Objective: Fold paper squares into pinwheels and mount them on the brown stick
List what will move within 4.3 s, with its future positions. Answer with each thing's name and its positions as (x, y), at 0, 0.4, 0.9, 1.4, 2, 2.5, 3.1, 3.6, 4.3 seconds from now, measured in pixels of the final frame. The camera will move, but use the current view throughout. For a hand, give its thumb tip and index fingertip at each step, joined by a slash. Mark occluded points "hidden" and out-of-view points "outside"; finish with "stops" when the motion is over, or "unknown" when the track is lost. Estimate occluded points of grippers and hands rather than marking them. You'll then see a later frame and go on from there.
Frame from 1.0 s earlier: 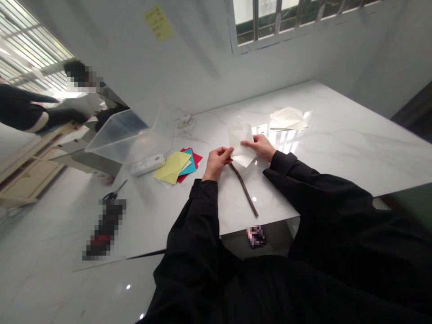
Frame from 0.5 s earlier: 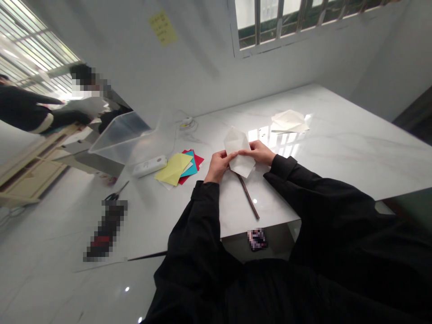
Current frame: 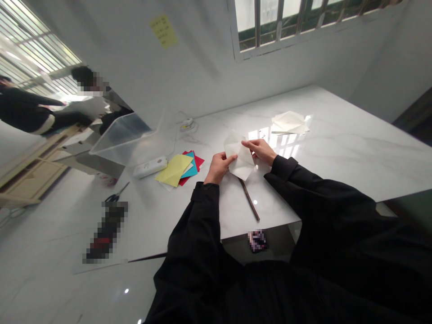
cream paper square (pinwheel): (240, 156) (239, 157) (234, 158) (227, 149) (222, 147) (224, 145) (227, 145) (232, 145) (234, 145)
left hand: (240, 155)/(238, 155) (240, 155)/(238, 156) (233, 150)/(232, 152) (228, 148)/(227, 150) (225, 147)/(223, 150) (227, 147)/(226, 149) (232, 147)/(231, 148) (235, 149)/(235, 149) (238, 151)/(235, 151)

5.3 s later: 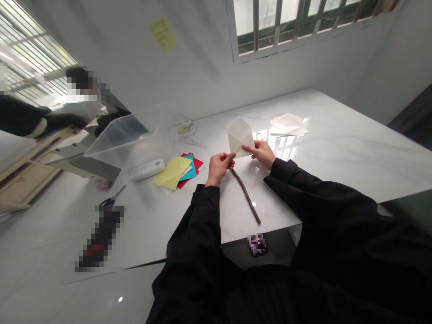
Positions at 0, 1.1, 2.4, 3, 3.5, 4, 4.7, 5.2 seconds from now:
cream paper square (pinwheel): (240, 138) (232, 146) (235, 148) (237, 156) stops
left hand: (237, 151)/(233, 160) (235, 152)/(233, 153) (239, 153)/(238, 154) (226, 146)/(225, 151) (230, 148)/(230, 151) (238, 154)/(236, 153) stops
right hand: (240, 144)/(245, 150) (235, 154)/(240, 159) (236, 153)/(238, 156) (236, 156)/(239, 159) (236, 155)/(238, 157) (236, 155)/(238, 158) (242, 142)/(245, 150) (236, 152)/(238, 155)

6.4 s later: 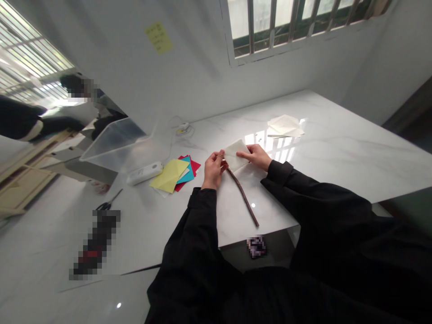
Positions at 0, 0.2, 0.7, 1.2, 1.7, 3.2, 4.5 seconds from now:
small metal pin: (259, 139) (259, 139) (259, 139) (259, 139) (259, 139) (254, 143) (239, 148)
left hand: (227, 150)/(223, 157) (236, 155)/(233, 156) (237, 155)/(234, 156) (228, 152)/(226, 153) (229, 154)/(227, 155) (232, 154)/(229, 156) (233, 155)/(231, 156)
right hand: (235, 153)/(237, 156) (234, 153)/(236, 156) (234, 153)/(237, 157) (265, 138)/(266, 134) (269, 139)/(265, 137) (255, 145)/(254, 145) (239, 148)/(242, 147)

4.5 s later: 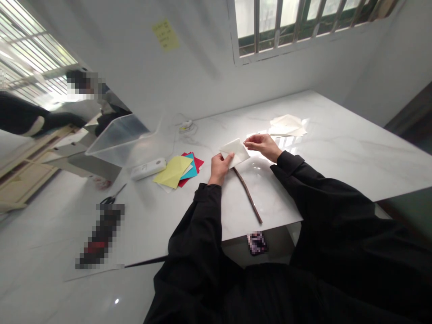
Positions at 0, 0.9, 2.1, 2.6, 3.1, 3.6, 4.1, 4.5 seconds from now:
right hand: (243, 145)/(245, 144) (237, 154)/(238, 153) (235, 152)/(238, 134) (235, 151)/(239, 146) (236, 152)/(238, 148) stops

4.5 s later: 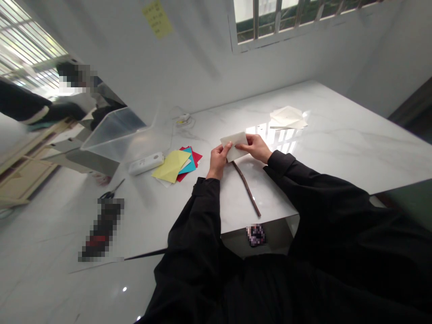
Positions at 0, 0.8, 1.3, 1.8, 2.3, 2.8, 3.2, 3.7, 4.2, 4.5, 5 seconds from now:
cream paper square (pinwheel): (235, 146) (241, 139) (248, 135) (244, 145) (244, 142) (245, 142) (241, 144) (240, 142) (249, 134) (238, 127) (228, 123)
brown stick: (246, 184) (246, 184) (243, 181) (221, 183) (219, 181) (220, 182) (221, 183) (223, 184) (223, 179) (224, 172) (228, 168)
small metal pin: hidden hidden hidden hidden hidden hidden hidden hidden hidden (238, 128) (229, 124)
left hand: (232, 142)/(234, 146) (223, 149)/(223, 147) (227, 151)/(222, 146) (232, 147)/(231, 144) (233, 145)/(235, 141) (236, 148)/(238, 143) (235, 147)/(238, 143) (237, 147)/(237, 146) (238, 154)/(238, 152) (234, 149)/(231, 147) (231, 148)/(228, 145)
right hand: (235, 146)/(234, 142) (240, 140)/(241, 138) (246, 136)/(246, 137) (243, 145)/(241, 144) (241, 144)/(242, 142) (241, 143)/(242, 142) (241, 143)/(240, 140) (240, 142)/(239, 136) (247, 134)/(249, 128) (252, 125)/(254, 126) (242, 135)/(246, 140)

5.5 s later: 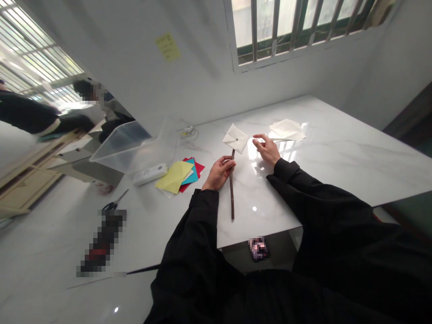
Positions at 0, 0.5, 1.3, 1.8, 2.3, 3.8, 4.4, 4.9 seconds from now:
cream paper square (pinwheel): (236, 139) (244, 143) (243, 143) (243, 142) (243, 143) (220, 137) (217, 152) (218, 152)
brown stick: (231, 182) (229, 183) (228, 183) (227, 184) (227, 183) (237, 175) (244, 186) (244, 189)
small metal pin: (236, 139) (244, 143) (244, 143) (244, 142) (244, 143) (221, 137) (218, 151) (220, 152)
left hand: (236, 161)/(232, 159) (238, 164)/(234, 161) (238, 164)/(233, 160) (237, 164)/(233, 160) (237, 164)/(233, 160) (229, 156)/(226, 155) (216, 150)/(215, 148) (217, 150)/(217, 148)
right hand: (252, 139)/(253, 139) (252, 138)/(253, 139) (255, 135)/(257, 150) (255, 136)/(260, 154) (259, 150)/(255, 154) (234, 180)/(236, 185) (244, 192)/(246, 196) (237, 180)/(236, 183)

